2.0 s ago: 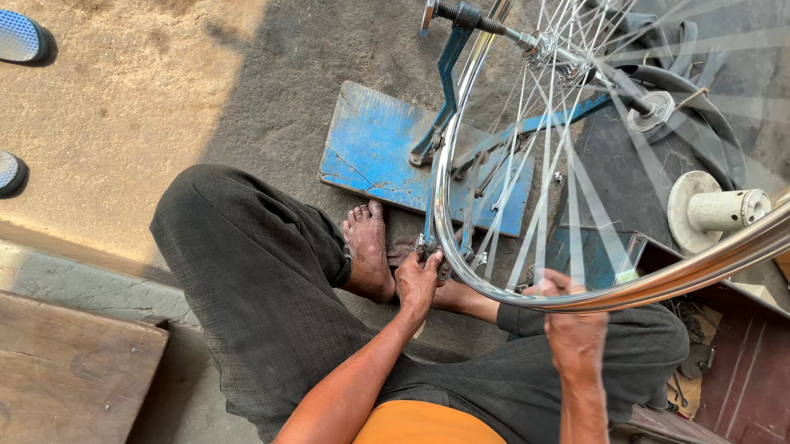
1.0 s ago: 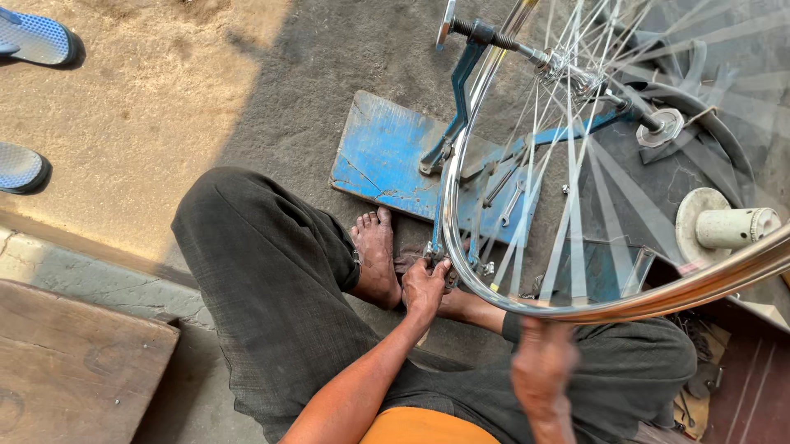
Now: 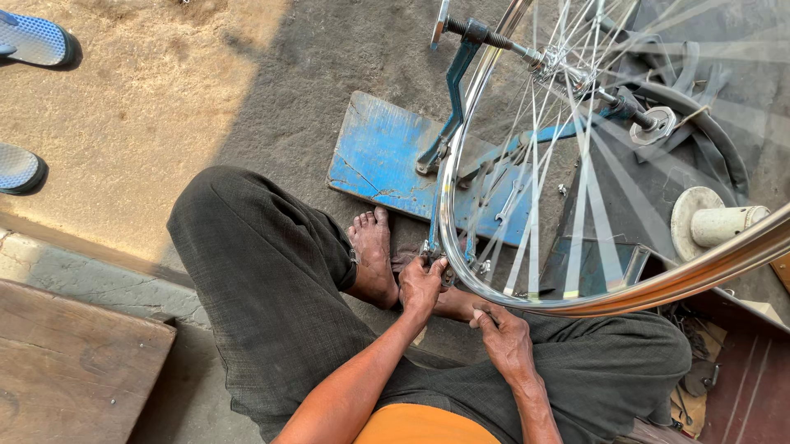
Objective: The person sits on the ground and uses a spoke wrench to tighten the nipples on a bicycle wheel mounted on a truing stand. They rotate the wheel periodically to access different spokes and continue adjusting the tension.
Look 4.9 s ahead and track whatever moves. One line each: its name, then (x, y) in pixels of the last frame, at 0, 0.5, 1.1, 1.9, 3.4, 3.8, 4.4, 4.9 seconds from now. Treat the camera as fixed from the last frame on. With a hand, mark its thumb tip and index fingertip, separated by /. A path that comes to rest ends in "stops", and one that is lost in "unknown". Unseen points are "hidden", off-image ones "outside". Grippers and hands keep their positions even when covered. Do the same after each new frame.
right hand: (479, 315)/(477, 305) (486, 307)/(482, 306) (504, 292)/(506, 279) (546, 290)/(545, 274) (478, 303)/(490, 273) (478, 300)/(491, 270) (476, 299)/(487, 271) (468, 290)/(471, 272)

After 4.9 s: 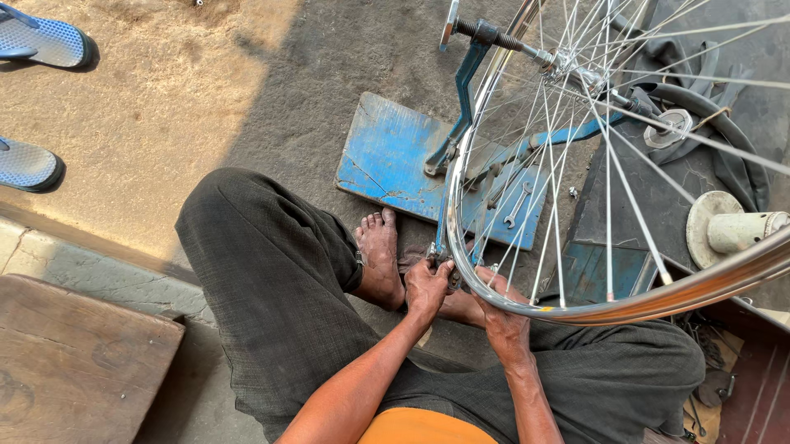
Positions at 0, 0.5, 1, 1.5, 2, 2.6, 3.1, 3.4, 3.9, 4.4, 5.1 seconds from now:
right hand: (472, 291)/(475, 273) (664, 321)/(677, 295) (474, 318)/(475, 308) (480, 313)/(482, 301) (484, 311)/(491, 300) (492, 305)/(508, 274) (655, 333)/(685, 305) (640, 318)/(668, 289) (646, 317)/(669, 287) (611, 308)/(625, 293) (653, 300)/(669, 278)

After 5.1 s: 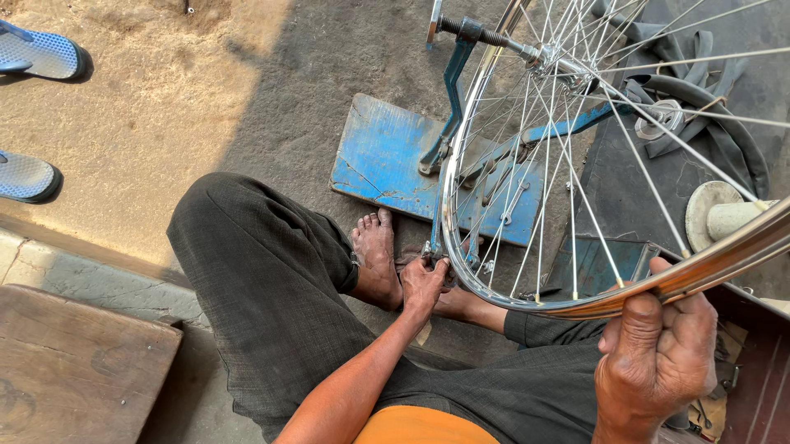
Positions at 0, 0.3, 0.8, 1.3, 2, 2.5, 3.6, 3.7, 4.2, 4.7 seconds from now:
small metal spoke wrench: hidden hidden (509, 329) (497, 252) (480, 263) (483, 255) (490, 248) stops
left hand: (447, 259)/(444, 265) (438, 278)/(428, 277) (500, 214)/(485, 189) (508, 221)/(489, 194) (499, 226)/(485, 203) (494, 235)/(484, 244) (488, 233)/(483, 238) (488, 232)/(485, 236) (489, 234)/(486, 237) (495, 233)/(487, 240)
right hand: (643, 291)/(660, 269) (648, 293)/(663, 272) (519, 307)/(514, 298) (509, 251)/(513, 234) (489, 266)/(488, 256) (498, 261)/(499, 248) (503, 253)/(506, 239) (501, 254)/(504, 236) (508, 246)/(503, 239) (505, 248)/(506, 240)

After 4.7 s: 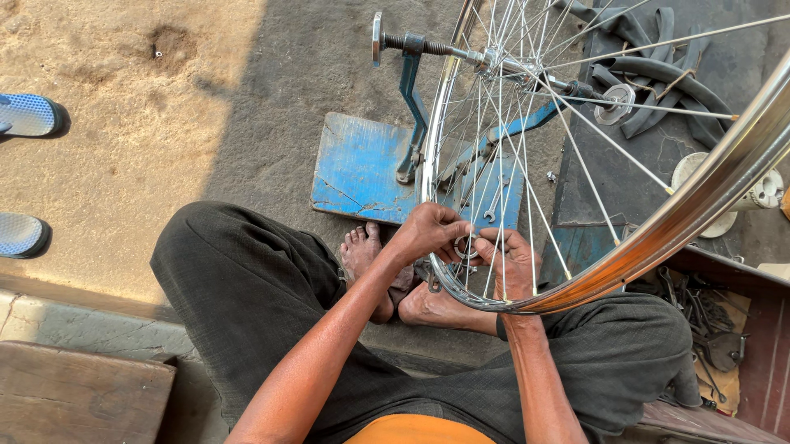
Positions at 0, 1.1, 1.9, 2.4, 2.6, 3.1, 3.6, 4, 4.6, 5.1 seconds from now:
small metal spoke wrench: (465, 248) (464, 252) (457, 263) (455, 266) (464, 267) (468, 269) (462, 268) (463, 268) (474, 280) (461, 263)
left hand: (469, 228)/(464, 236) (464, 236)/(466, 234) (454, 251)/(462, 246) (460, 261)/(463, 251) (463, 263)/(467, 253) (461, 267)/(464, 253) (463, 255)/(451, 245) (469, 231)/(446, 217) (485, 244)/(461, 219) (488, 247)/(468, 227)
right hand: (480, 242)/(481, 234) (471, 253)/(473, 236) (459, 263)/(462, 250) (460, 264)/(460, 249) (481, 267)/(476, 251) (481, 273)/(478, 260) (466, 274)/(463, 259) (466, 275)/(469, 258) (495, 285)/(494, 268) (469, 261)/(471, 248)

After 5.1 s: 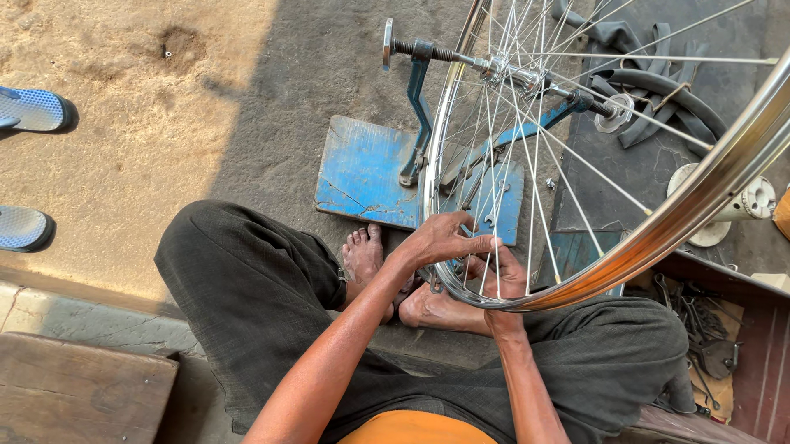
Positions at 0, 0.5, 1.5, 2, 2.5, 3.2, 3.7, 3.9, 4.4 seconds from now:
left hand: (491, 247)/(471, 228) (466, 242)/(465, 253) (459, 254)/(450, 242) (472, 226)/(468, 227) (464, 239)/(463, 233) (458, 263)/(460, 248) (455, 258)/(450, 245) (460, 253)/(442, 240) (465, 256)/(462, 251)
right hand: (472, 260)/(474, 248) (466, 268)/(465, 258) (455, 267)/(457, 248) (473, 274)/(471, 261) (462, 263)/(463, 244) (469, 265)/(469, 253) (471, 267)/(467, 259) (468, 268)/(465, 258) (468, 270)/(463, 249)

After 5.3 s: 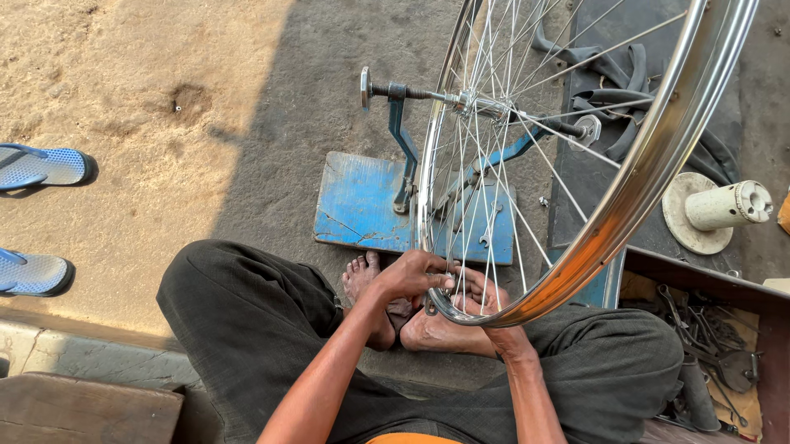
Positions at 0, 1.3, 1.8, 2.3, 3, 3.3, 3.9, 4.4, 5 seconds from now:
small metal spoke wrench: (452, 284) (445, 275) (447, 271) (450, 272) (440, 269) (446, 271) (447, 274) hidden hidden
left hand: (453, 292)/(455, 272) (445, 260)/(429, 263) (443, 261)/(428, 265) (443, 262)/(429, 268) outside (454, 429)/(441, 433) (442, 244)/(435, 226) (460, 257)/(445, 229) (465, 260)/(442, 246)
right hand: (454, 298)/(453, 271) (449, 276)/(447, 259) (463, 281)/(445, 265) (456, 279)/(445, 266) (444, 271)/(440, 260) (445, 272)/(440, 262) (448, 269)/(444, 259) (460, 260)/(458, 255) (439, 279)/(439, 269)

